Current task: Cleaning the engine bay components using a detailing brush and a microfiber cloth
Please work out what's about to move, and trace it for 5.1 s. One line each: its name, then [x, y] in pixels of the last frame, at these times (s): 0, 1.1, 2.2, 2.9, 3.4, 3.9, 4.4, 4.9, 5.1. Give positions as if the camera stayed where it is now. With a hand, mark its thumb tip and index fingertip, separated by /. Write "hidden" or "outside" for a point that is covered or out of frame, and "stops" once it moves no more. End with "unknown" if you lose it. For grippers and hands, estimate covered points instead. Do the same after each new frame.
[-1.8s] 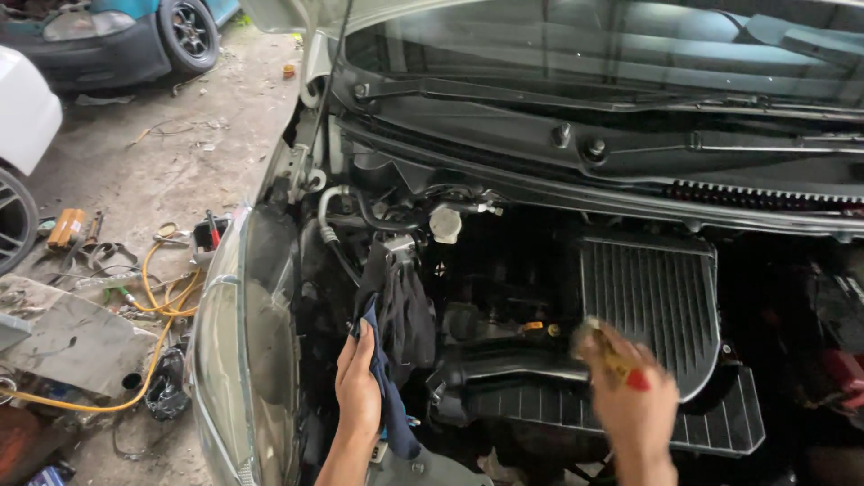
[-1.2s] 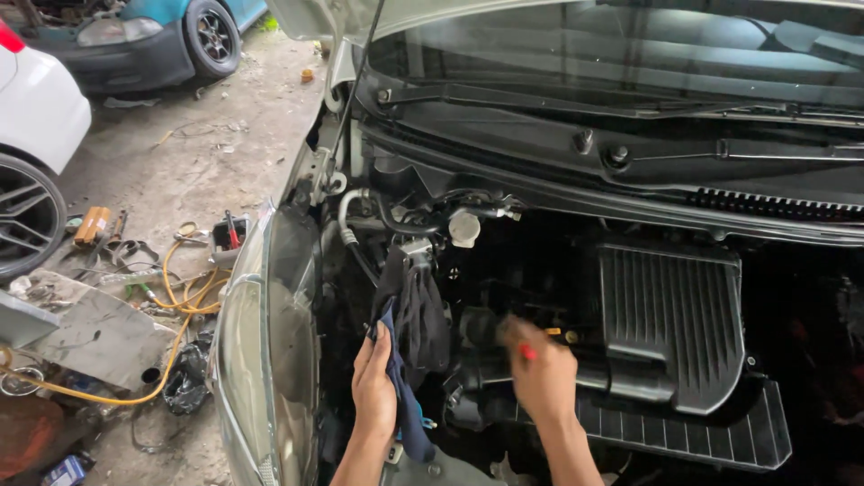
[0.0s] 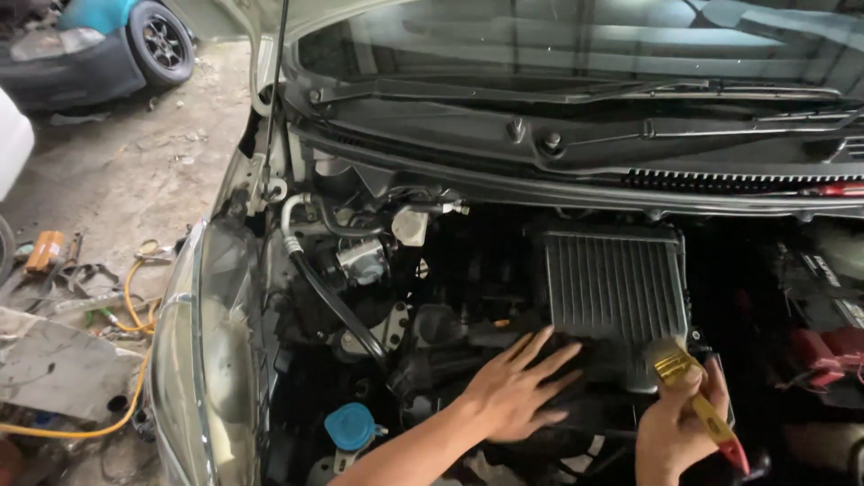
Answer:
dark grey and blue cloth: [533, 371] [509, 367] [520, 362] [513, 364] [521, 366] [460, 374] [498, 368] [519, 371] [503, 376]
left hand: [562, 416]/[578, 372] [513, 428]/[529, 379] [585, 428]/[598, 386] [568, 429]/[579, 387] [613, 422]/[630, 382] [476, 415]/[489, 381] [542, 410]/[567, 384] [614, 417]/[635, 394] [562, 413]/[582, 388]
right hand: [696, 377]/[710, 365] [687, 378]/[692, 367] [692, 381]/[695, 367] [692, 382]/[697, 368] [691, 379]/[695, 368] [685, 377]/[690, 369] [682, 377]/[689, 364] [685, 379]/[691, 365] [691, 382]/[695, 369]

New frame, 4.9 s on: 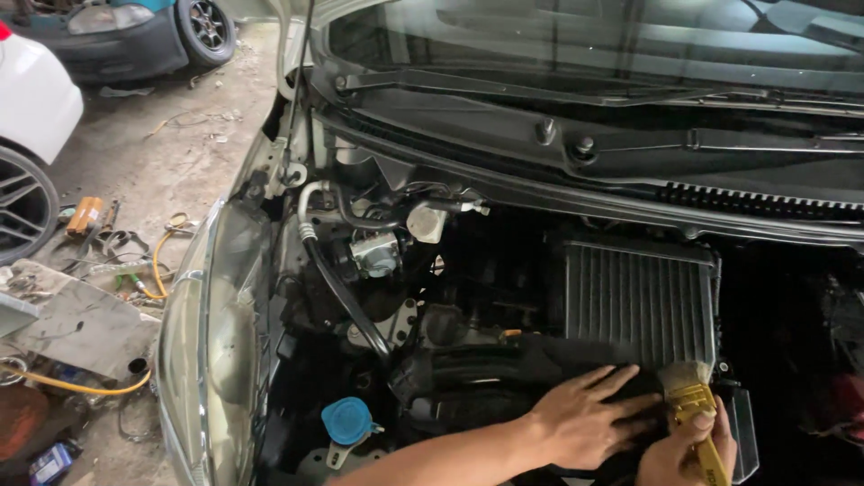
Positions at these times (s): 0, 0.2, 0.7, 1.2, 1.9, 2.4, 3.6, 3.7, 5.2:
yellow brush with red handle tip: [694, 413] [697, 418] [693, 414] [694, 409] [691, 426] [689, 430] [596, 460] [581, 462] [476, 448]
dark grey and blue cloth: [527, 385] [509, 389] [501, 380] [450, 379] [468, 376] [466, 384] [436, 369] [438, 372] [417, 349]
left hand: [625, 447]/[651, 425] [569, 437]/[593, 412] [552, 419]/[568, 378] [495, 423]/[510, 383] [511, 408]/[530, 373] [520, 417]/[537, 380] [470, 392]/[478, 358] [475, 387]/[473, 359] [431, 363]/[428, 347]
right hand: [709, 418]/[717, 402] [716, 421]/[721, 406] [710, 414]/[716, 401] [711, 417]/[719, 407] [702, 421]/[710, 407] [700, 422]/[709, 409] [598, 450]/[591, 425] [580, 453]/[574, 425] [495, 437]/[492, 427]

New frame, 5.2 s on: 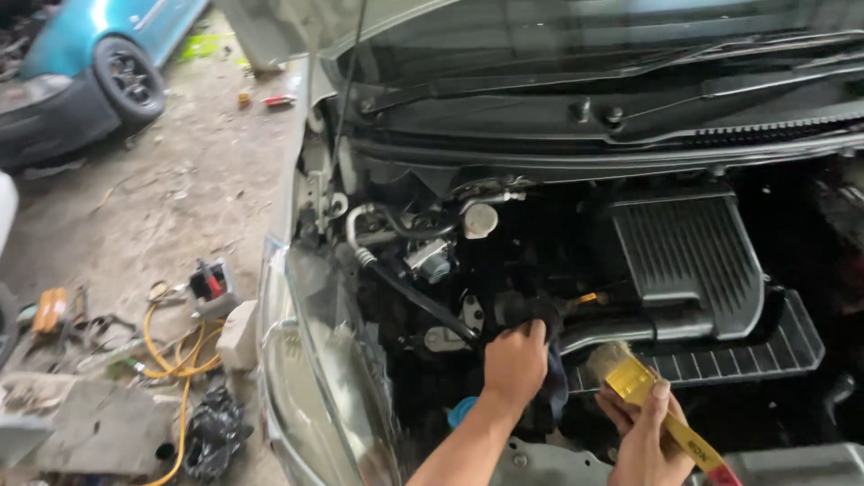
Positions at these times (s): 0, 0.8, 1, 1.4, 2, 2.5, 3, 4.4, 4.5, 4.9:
yellow brush with red handle tip: [645, 397] [731, 139] [689, 136] [662, 130] [639, 139] [642, 150] [728, 175] [676, 202] [740, 190] [689, 189]
dark grey and blue cloth: [527, 335] [513, 214] [512, 206] [515, 224] [527, 213] [547, 181] [545, 167] [564, 136] [566, 137] [512, 121]
left hand: [545, 343]/[537, 330] [500, 199]/[487, 192] [507, 202]/[495, 193] [513, 212]/[490, 211] [524, 210]/[502, 197] [556, 189]/[537, 172] [551, 160]/[521, 145] [527, 163]/[544, 123] [527, 165]/[542, 123] [493, 148]/[490, 112]
right hand: [667, 381]/[647, 376] [735, 144]/[719, 128] [686, 138]/[667, 128] [657, 140]/[647, 132] [641, 147]/[625, 130] [644, 156]/[630, 127] [726, 165]/[732, 149] [662, 196]/[663, 196] [713, 185]/[710, 183] [661, 184]/[667, 175]

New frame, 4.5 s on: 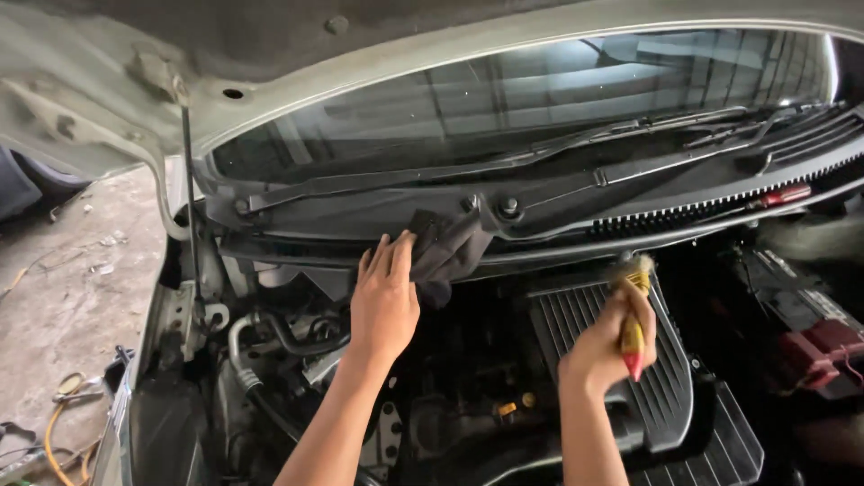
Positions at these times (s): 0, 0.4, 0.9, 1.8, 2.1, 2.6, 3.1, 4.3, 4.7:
yellow brush with red handle tip: [635, 308] [581, 306] [482, 328] [555, 194] [508, 208] [491, 232] [635, 306] [653, 353] [629, 343]
dark grey and blue cloth: [443, 250] [375, 240] [361, 267] [346, 265] [346, 266] [344, 263] [434, 227] [607, 245] [575, 258]
left hand: [404, 282]/[412, 238] [355, 272]/[346, 232] [332, 269]/[316, 249] [314, 254]/[309, 245] [315, 253]/[314, 245] [315, 256]/[304, 246] [452, 264]/[444, 232] [593, 257]/[614, 239] [562, 286]/[586, 268]
right hand: [606, 300]/[604, 297] [552, 300]/[556, 290] [486, 320]/[491, 303] [524, 202]/[534, 200] [487, 219]/[488, 202] [473, 235]/[468, 229] [619, 292]/[631, 289] [668, 345]/[663, 349] [643, 333]/[639, 338]

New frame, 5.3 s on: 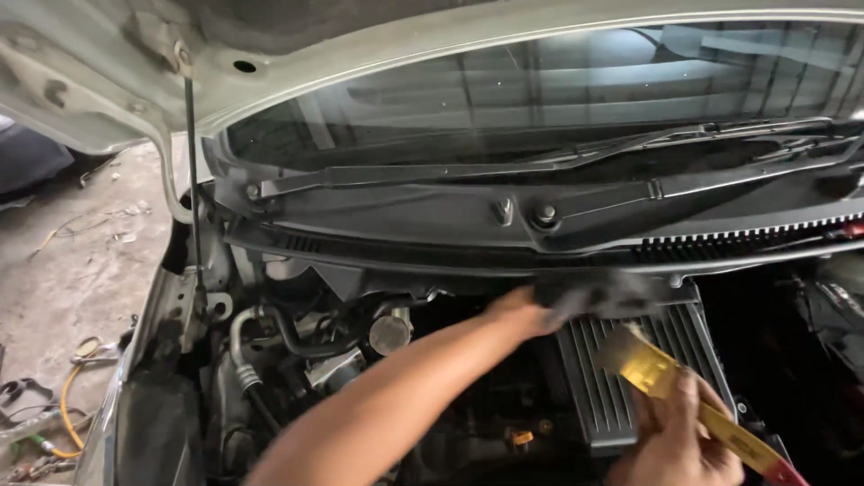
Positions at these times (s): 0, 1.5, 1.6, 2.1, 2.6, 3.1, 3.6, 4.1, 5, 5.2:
yellow brush with red handle tip: [672, 387] [629, 385] [629, 394] [440, 246] [374, 189] [303, 206] [241, 222] [354, 249] [278, 235] [316, 260]
dark grey and blue cloth: [597, 294] [521, 257] [502, 263] [341, 266] [287, 290] [281, 287] [259, 282] [281, 290] [254, 290] [259, 291]
left hand: [540, 272]/[566, 279] [502, 291]/[536, 252] [476, 291]/[508, 251] [318, 276]/[346, 256] [264, 300]/[283, 287] [271, 298]/[283, 278] [261, 299]/[277, 273] [278, 317]/[283, 289] [233, 299]/[251, 274] [234, 300]/[254, 280]
right hand: [695, 377]/[687, 383] [655, 372]/[649, 378] [655, 383]/[649, 388] [418, 248]/[424, 225] [367, 190]/[367, 181] [290, 212]/[292, 202] [260, 232]/[233, 206] [348, 263]/[352, 232] [263, 246]/[264, 234] [320, 271]/[305, 251]

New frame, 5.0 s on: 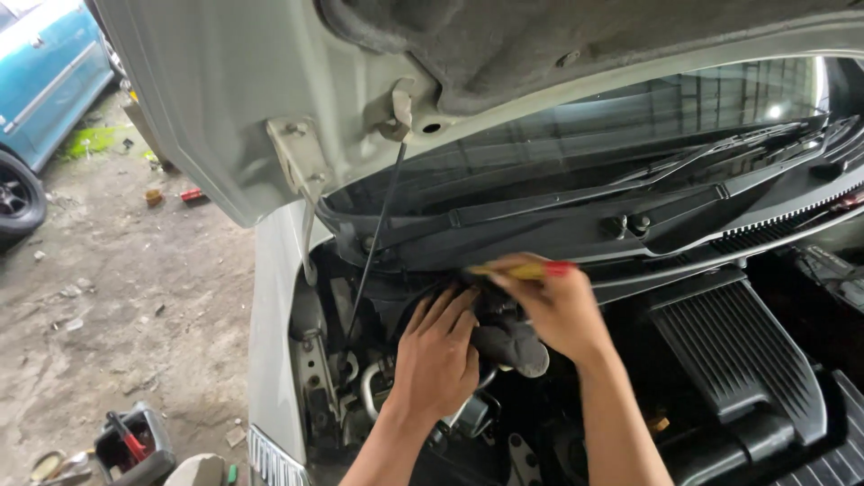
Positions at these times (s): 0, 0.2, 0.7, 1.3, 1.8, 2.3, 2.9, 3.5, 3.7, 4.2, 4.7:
yellow brush with red handle tip: [516, 271] [547, 289] [672, 308] [646, 328] [562, 349] [682, 339] [548, 393] [688, 406] [699, 410] [660, 389] [650, 393]
dark grey and blue cloth: [489, 328] [488, 329] [486, 326] [491, 324] [487, 323] [495, 325] [496, 315] [651, 279] [594, 296] [639, 283] [567, 301]
left hand: [469, 340]/[479, 314] [464, 342]/[475, 319] [463, 344]/[476, 323] [465, 343]/[479, 328] [465, 344]/[479, 329] [464, 343]/[481, 329] [482, 332]/[480, 308] [642, 313]/[661, 293] [580, 349]/[597, 301] [624, 340]/[631, 295] [550, 344]/[577, 294]
right hand: [503, 284]/[494, 274] [554, 299]/[531, 283] [633, 295]/[634, 281] [629, 315]/[639, 308] [583, 341]/[568, 326] [666, 327]/[663, 307] [543, 367]/[521, 379] [677, 409]/[675, 411] [690, 410]/[692, 413] [655, 401]/[653, 388] [647, 394]/[647, 402]

